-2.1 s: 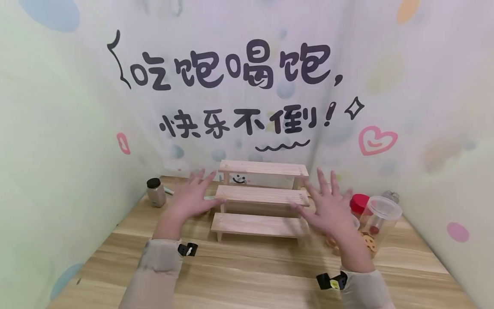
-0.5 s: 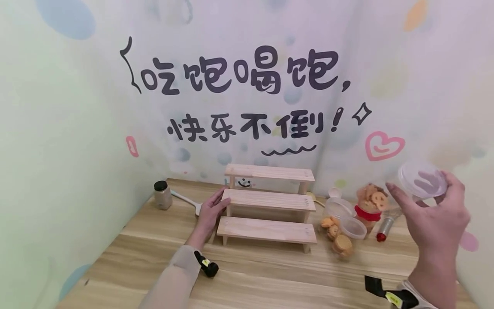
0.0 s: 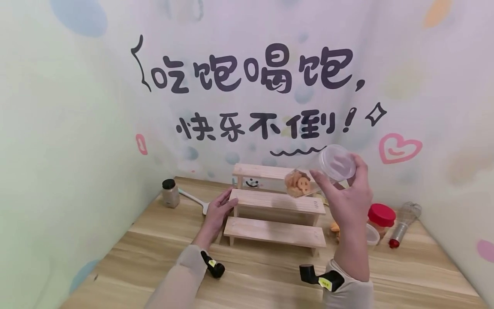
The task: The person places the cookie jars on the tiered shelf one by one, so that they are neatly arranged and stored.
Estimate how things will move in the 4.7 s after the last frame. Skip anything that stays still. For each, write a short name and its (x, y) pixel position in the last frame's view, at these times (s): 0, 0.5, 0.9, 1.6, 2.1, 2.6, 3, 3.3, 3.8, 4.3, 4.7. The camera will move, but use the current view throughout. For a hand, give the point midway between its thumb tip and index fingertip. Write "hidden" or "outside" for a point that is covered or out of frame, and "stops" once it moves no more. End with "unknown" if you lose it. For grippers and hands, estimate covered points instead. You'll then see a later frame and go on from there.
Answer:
tall clear cookie jar: (320, 173) (288, 172) (273, 164) (273, 154) (273, 151) (273, 150) (273, 149) (270, 148) (267, 148) stops
right hand: (330, 162) (290, 164) (273, 160) (272, 164) (272, 165) (274, 166) (275, 167) (273, 169) (271, 169) (267, 170) (267, 170)

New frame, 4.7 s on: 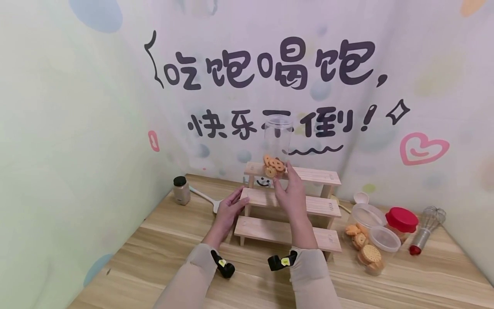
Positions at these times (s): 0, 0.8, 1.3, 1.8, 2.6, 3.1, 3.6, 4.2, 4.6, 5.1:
small clear cookie jar: (378, 250) (378, 250) (378, 250) (378, 249) (377, 248) (376, 248) (374, 248) (371, 247) (372, 246) (372, 239)
right hand: (280, 170) (304, 167) (387, 234) (371, 252) (370, 255) (368, 256) (364, 255) (363, 254) (364, 254) (358, 246)

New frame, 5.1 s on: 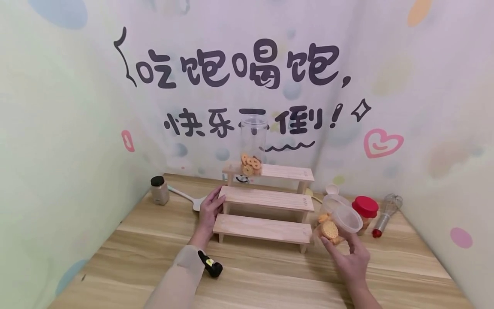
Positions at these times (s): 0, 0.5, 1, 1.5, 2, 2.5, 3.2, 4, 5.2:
small clear cookie jar: (340, 226) (334, 217) (340, 206) (322, 167) (304, 170) (299, 171) (297, 166) (294, 163) (290, 158)
right hand: (328, 233) (324, 221) (326, 204) (311, 170) (295, 175) (291, 174) (293, 171) (296, 170) (292, 171)

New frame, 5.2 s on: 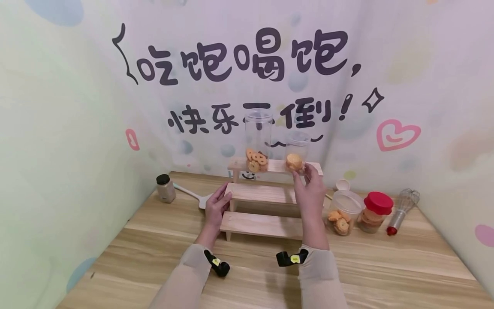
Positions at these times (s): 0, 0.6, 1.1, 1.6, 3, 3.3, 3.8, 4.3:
wide clear cookie jar: (344, 212) (344, 212) (344, 212) (344, 212) (351, 226) (343, 223) stops
right hand: (299, 168) (298, 168) (298, 168) (298, 168) (351, 219) (340, 225) stops

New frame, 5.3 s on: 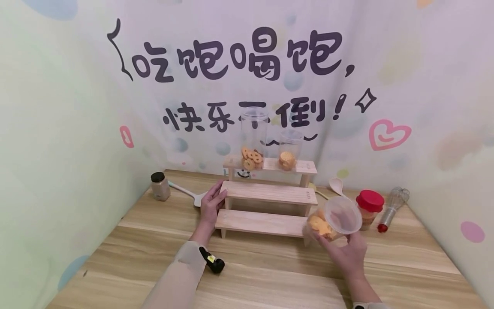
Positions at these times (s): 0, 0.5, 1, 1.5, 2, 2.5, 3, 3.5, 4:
wide clear cookie jar: (334, 219) (264, 231) (250, 223) (263, 204) (260, 175) (262, 181) (259, 182) (256, 183) (255, 183)
right hand: (328, 226) (259, 237) (245, 229) (257, 210) (253, 181) (256, 188) (255, 188) (251, 189) (250, 188)

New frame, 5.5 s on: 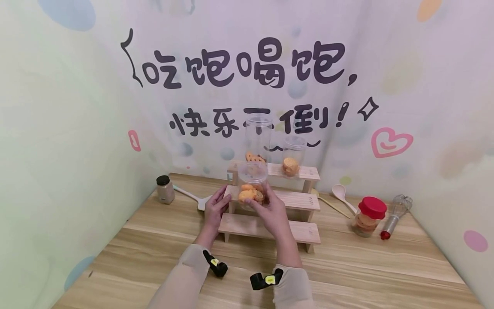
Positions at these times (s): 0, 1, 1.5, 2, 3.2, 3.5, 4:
right hand: (253, 188) (257, 187) (265, 182) (282, 182) (359, 203) (364, 207) (370, 211)

